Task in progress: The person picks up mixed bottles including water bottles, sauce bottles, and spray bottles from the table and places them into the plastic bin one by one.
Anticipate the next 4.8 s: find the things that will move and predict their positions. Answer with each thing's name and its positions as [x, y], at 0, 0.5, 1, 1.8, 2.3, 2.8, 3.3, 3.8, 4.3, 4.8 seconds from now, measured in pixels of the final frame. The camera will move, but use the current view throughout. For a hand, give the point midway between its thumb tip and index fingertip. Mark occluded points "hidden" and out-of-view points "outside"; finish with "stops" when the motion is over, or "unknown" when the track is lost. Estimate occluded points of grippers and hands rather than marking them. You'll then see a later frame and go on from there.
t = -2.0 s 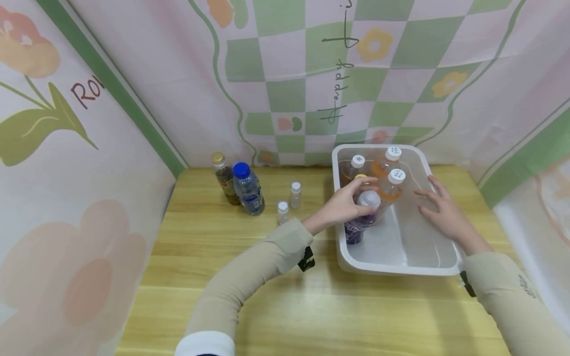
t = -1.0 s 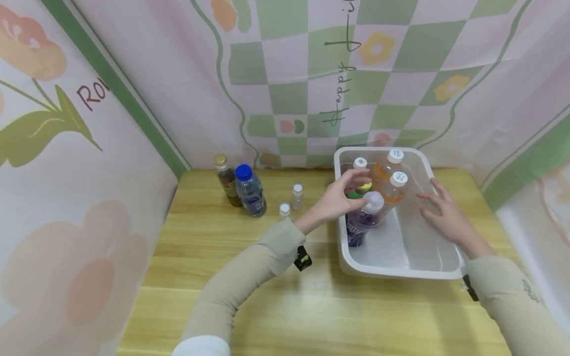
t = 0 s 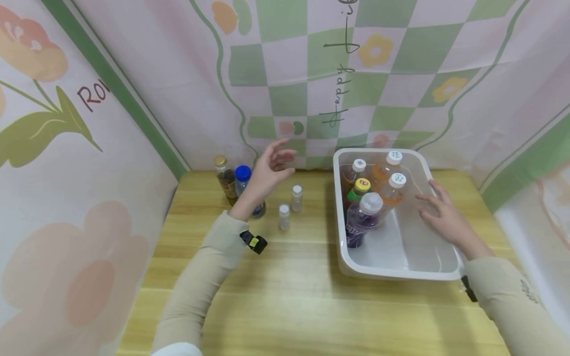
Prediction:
blue-capped water bottle: [247, 188] [247, 188] [247, 188] [252, 195] [252, 195] [255, 183] [267, 166] [295, 156] [334, 145] [381, 157]
left hand: [303, 154] [257, 161] [253, 164] [255, 168] [255, 167] [259, 153] [271, 132] [298, 118] [320, 107] [363, 115]

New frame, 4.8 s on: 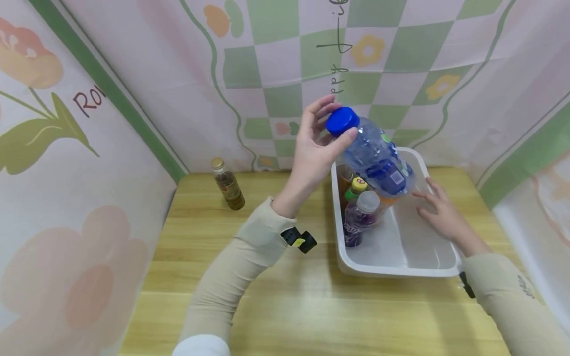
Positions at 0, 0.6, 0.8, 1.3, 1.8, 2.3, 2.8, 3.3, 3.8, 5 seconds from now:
blue-capped water bottle: [371, 153] [400, 195] [402, 203] [401, 220] [402, 225] [400, 228] [398, 228] [398, 227] [398, 226] [389, 226]
left hand: [356, 114] [408, 155] [417, 168] [425, 190] [431, 203] [428, 210] [424, 210] [424, 207] [428, 204] [395, 157]

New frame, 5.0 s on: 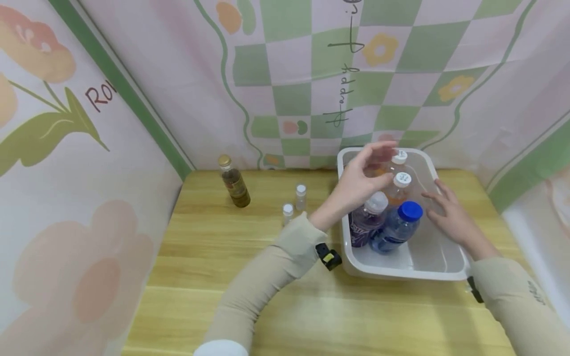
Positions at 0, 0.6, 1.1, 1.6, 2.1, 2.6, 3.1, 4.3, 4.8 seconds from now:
left hand: [406, 159] [332, 126] [286, 114] [251, 120] [238, 135] [233, 145] [236, 151] [236, 156] [235, 158]

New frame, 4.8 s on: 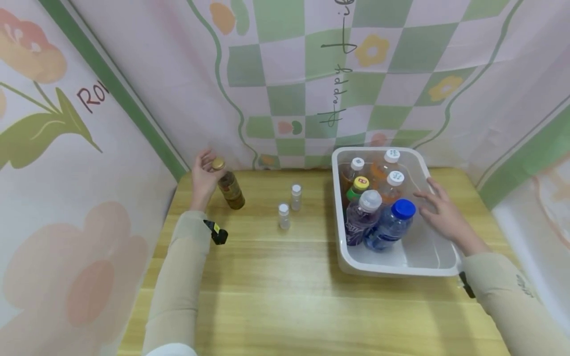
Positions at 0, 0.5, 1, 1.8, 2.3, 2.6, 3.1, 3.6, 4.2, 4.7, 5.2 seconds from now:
gold-capped bottle of amber liquid: [229, 185] [232, 186] [234, 187] [255, 165] [284, 165] [307, 168] [356, 184] [380, 207] [375, 229] [368, 237] [364, 242]
left hand: [230, 158] [236, 160] [237, 159] [256, 129] [289, 125] [318, 127] [378, 144] [412, 173] [409, 202] [398, 220] [391, 231]

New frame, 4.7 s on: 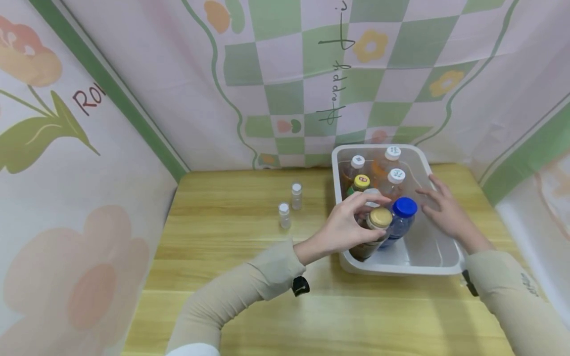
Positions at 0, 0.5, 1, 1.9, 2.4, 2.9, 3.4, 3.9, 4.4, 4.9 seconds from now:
left hand: [399, 218] [392, 230] [389, 231] [390, 231] [379, 211] [336, 191] [308, 192] [297, 196] stops

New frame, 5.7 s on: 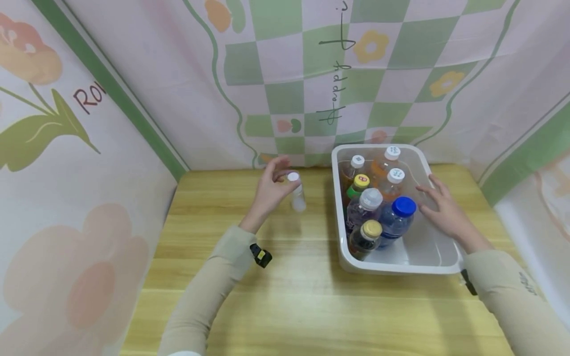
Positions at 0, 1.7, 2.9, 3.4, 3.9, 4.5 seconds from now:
small clear white-capped bottle: [297, 193] [418, 243] [420, 252] [417, 251] [422, 250] [424, 252]
left hand: [307, 169] [456, 225] [445, 248] stops

